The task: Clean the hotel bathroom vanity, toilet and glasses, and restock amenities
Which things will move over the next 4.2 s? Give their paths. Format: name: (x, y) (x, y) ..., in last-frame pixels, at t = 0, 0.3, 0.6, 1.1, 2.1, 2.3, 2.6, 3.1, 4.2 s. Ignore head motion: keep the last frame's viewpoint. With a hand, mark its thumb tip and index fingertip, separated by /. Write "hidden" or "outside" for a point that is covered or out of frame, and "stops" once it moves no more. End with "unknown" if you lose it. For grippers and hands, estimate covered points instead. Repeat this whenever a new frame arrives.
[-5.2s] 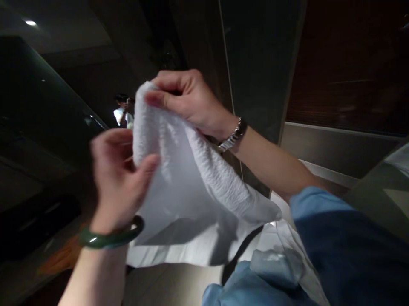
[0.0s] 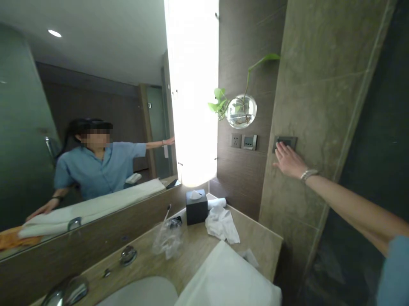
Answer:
right hand: (271, 161)/(269, 153) (233, 249)/(224, 230) (228, 301)/(217, 284) (250, 278)/(250, 279) unknown

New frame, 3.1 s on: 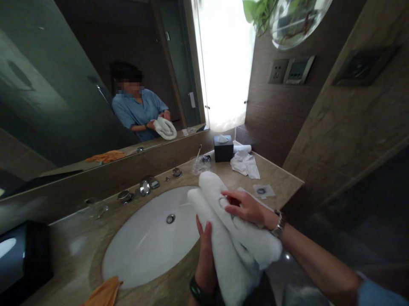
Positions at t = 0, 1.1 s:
white bath towel: (231, 238) (220, 231)
right hand: (224, 211)/(220, 201) (251, 209)/(250, 194)

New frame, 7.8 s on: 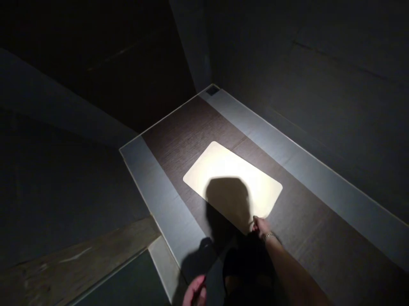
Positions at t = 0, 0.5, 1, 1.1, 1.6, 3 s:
cream rubber bath mat: (233, 187) (219, 171) (195, 142) (156, 105) (184, 188) (207, 212)

